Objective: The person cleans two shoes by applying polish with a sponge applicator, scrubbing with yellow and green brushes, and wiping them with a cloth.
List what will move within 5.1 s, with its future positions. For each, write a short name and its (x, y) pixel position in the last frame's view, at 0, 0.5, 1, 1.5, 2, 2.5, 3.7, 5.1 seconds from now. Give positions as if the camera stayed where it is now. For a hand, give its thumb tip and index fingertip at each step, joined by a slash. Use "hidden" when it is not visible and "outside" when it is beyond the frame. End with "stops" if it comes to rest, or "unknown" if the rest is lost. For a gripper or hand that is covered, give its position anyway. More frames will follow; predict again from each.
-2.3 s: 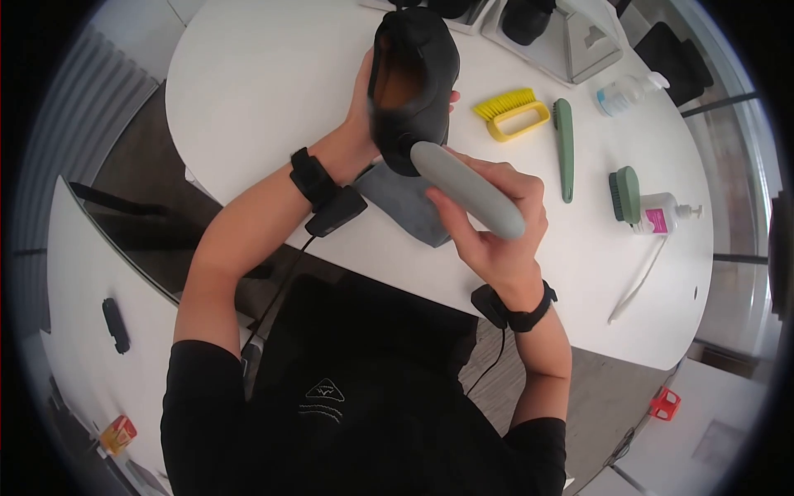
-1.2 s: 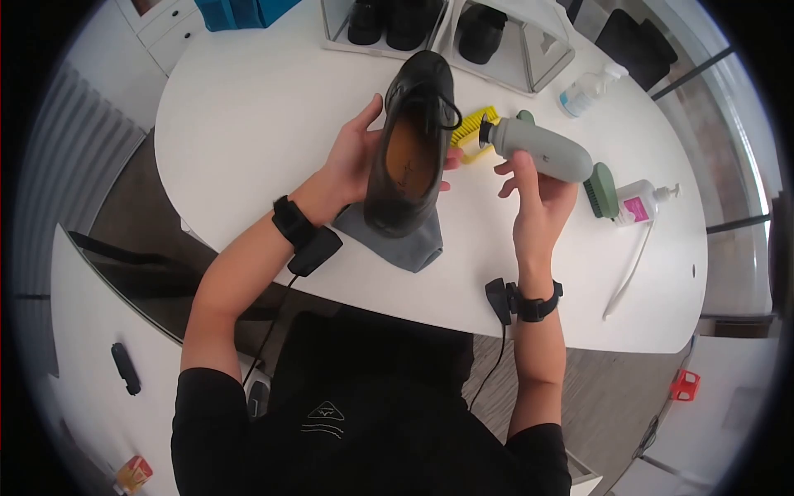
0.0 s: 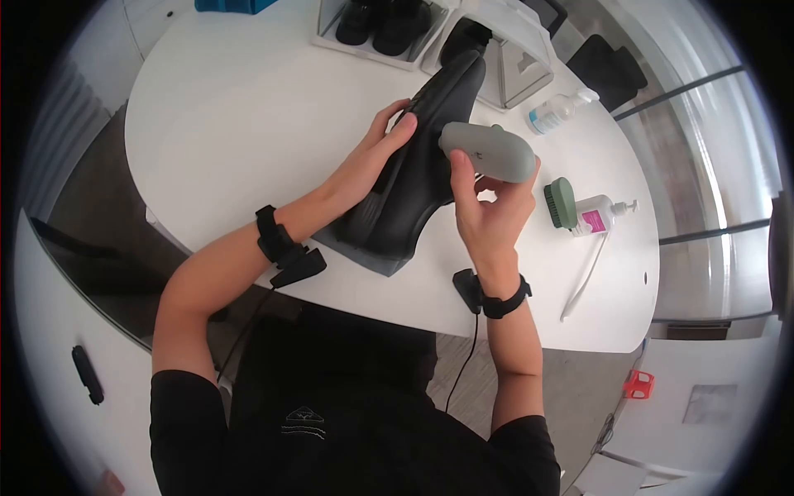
black leather lace-up shoe: (416, 161) (393, 145) (405, 159) (416, 138) (457, 150) (528, 97) hidden hidden
black leather lace-up shoe: (466, 40) (466, 40) (466, 40) (466, 40) (466, 40) (466, 40) (478, 78) (390, 157)
gray shoe polish bottle with sponge applicator: (486, 151) (393, 262) (436, 224) (467, 211) (465, 199) stops
left hand: (405, 112)/(409, 103) (379, 86)/(379, 101) (389, 104)/(402, 140) (374, 91)/(412, 140) (389, 97)/(429, 135) (419, 158)/(431, 165) (408, 141)/(415, 136) (369, 127)/(387, 141)
right hand: (453, 152)/(497, 141) (392, 274)/(383, 243) (427, 235)/(431, 199) (472, 216)/(473, 203) (408, 241)/(433, 210) (498, 141)/(519, 129) (465, 130)/(494, 113) (650, 295)/(668, 253)

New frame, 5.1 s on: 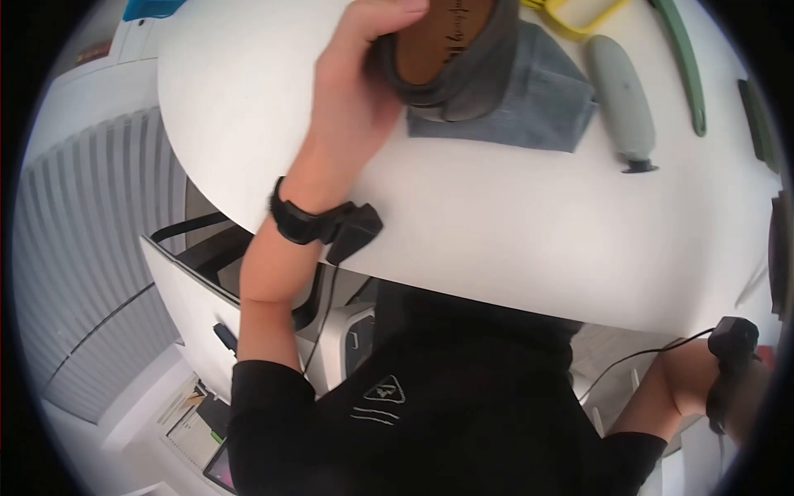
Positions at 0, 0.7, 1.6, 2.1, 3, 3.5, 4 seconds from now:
black leather lace-up shoe: (453, 37) outside outside outside outside outside (518, 12)
gray cloth: (521, 105) (521, 105) (521, 105) (521, 105) (521, 105) (486, 104) outside
left hand: (371, 10)/(431, 12) (420, 11)/outside outside outside outside (287, 5)/outside outside

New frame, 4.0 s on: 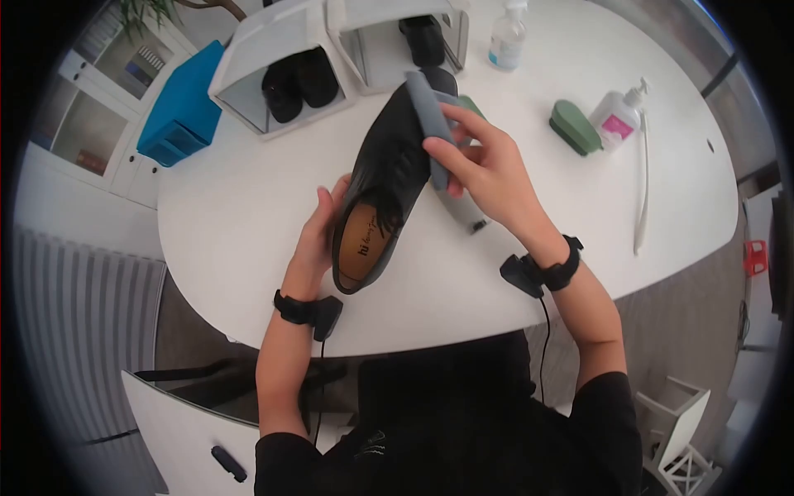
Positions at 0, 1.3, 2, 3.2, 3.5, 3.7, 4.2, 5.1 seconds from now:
black leather lace-up shoe: (388, 180) (370, 196) (351, 166) (326, 181) (320, 166) (344, 170) (322, 154) (344, 174)
gray cloth: (429, 122) (355, 130) (347, 216) (357, 224) (347, 204) (380, 174) (350, 164) (371, 187)
left hand: (326, 179)/(370, 169) (315, 178)/(358, 168) (306, 165)/(364, 164) (292, 185)/(344, 160) (292, 187)/(334, 149) (295, 185)/(332, 143) (303, 168)/(333, 138) (322, 170)/(355, 161)
right hand: (430, 146)/(433, 115) (374, 175)/(344, 142) (374, 209)/(341, 197) (353, 228)/(330, 201) (329, 194)/(317, 166) (368, 142)/(355, 136) (377, 203)/(372, 165) (382, 187)/(381, 130)

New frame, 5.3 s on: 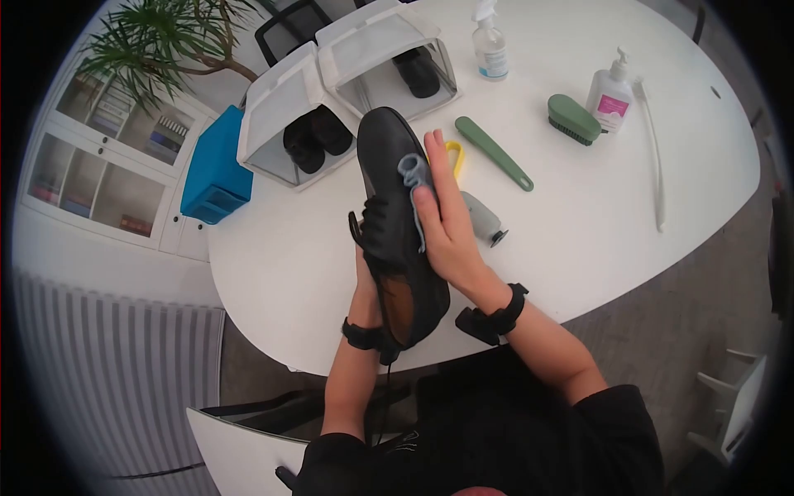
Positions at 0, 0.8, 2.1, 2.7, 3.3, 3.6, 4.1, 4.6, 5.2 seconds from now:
black leather lace-up shoe: (396, 226) (398, 237) (418, 240) (426, 240) (416, 238) (418, 242) (410, 236) (410, 234) (401, 237)
gray cloth: (414, 186) (377, 196) hidden hidden hidden hidden (419, 260) stops
green long-handled brush: (494, 153) (494, 153) (451, 161) (460, 148) (444, 198) (469, 144) (445, 187) (482, 133) (476, 141)
left hand: (365, 220)/(392, 209) (360, 214)/(398, 209) (379, 212)/(410, 211) (424, 250)/(415, 212) (402, 240)/(413, 225) (400, 251)/(417, 231) (380, 224)/(412, 218) (375, 219)/(429, 213) (367, 223)/(420, 215)
right hand: (419, 190)/(428, 137) (378, 205)/(360, 211) (478, 181)/(456, 151) (485, 170)/(467, 137) (480, 211)/(449, 185) (492, 164)/(477, 138) (478, 206)/(453, 179) (502, 153)/(489, 129) (493, 160)/(484, 133)

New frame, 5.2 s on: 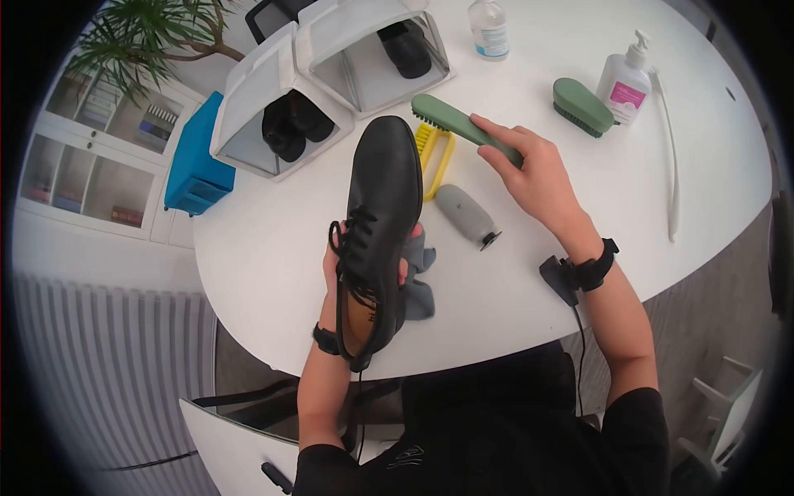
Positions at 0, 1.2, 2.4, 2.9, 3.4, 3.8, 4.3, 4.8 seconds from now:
black leather lace-up shoe: (376, 238) (354, 237) (321, 240) (327, 235) (353, 233) (345, 217) (342, 218) (362, 223)
green long-handled brush: (465, 128) (422, 166) (378, 311) (362, 290) (374, 223) (408, 151) (378, 212) (370, 218)
left hand: (336, 223)/(398, 213) (370, 232)/(391, 225) (317, 223)/(337, 198) (310, 234)/(355, 205) (328, 229)/(370, 220) (290, 218)/(347, 190) (285, 226)/(328, 197) (308, 222)/(349, 195)
right hand: (484, 150)/(474, 118) (454, 195)/(433, 152) (415, 315)/(377, 296) (408, 298)/(365, 275) (410, 252)/(385, 211) (438, 198)/(432, 157) (414, 236)/(384, 202) (405, 242)/(378, 205)

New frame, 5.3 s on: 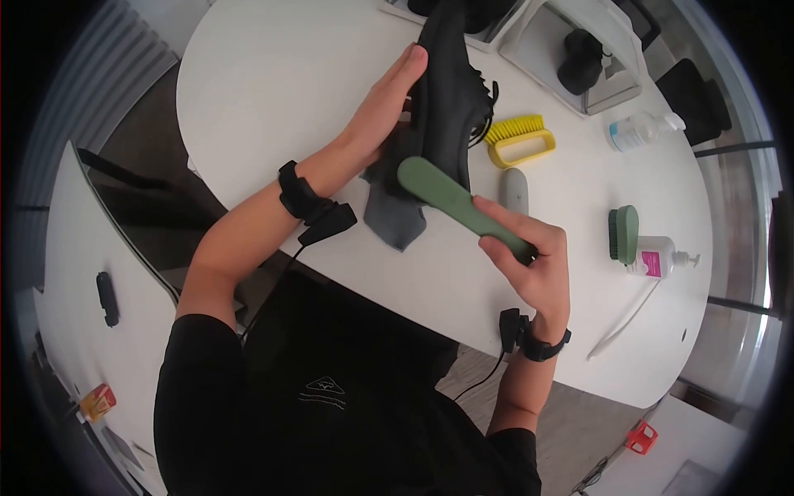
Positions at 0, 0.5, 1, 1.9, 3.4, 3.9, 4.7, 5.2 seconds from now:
black leather lace-up shoe: (442, 105) (446, 127) (454, 140) (449, 120) (472, 193) (459, 192) (481, 189) (470, 170)
green long-handled brush: (464, 208) (502, 190) (598, 186) (617, 216) stops
yellow scrub brush: (520, 140) (520, 140) (520, 140) (537, 143) (612, 159) (605, 166) (625, 177) (579, 175)
left hand: (424, 50)/(429, 65) (437, 55)/(468, 94) (437, 74)/(464, 121) (415, 60)/(455, 114) (466, 176)/(464, 189) (463, 154)/(470, 178) (478, 143)/(505, 194) (473, 119)/(512, 176)
right hand: (485, 246)/(479, 201) (519, 229)/(517, 183) (577, 205)/(593, 188) (541, 165)/(539, 147) (615, 150)/(619, 145) (577, 166)/(611, 148) (632, 170)/(632, 161) (545, 181)/(577, 176)

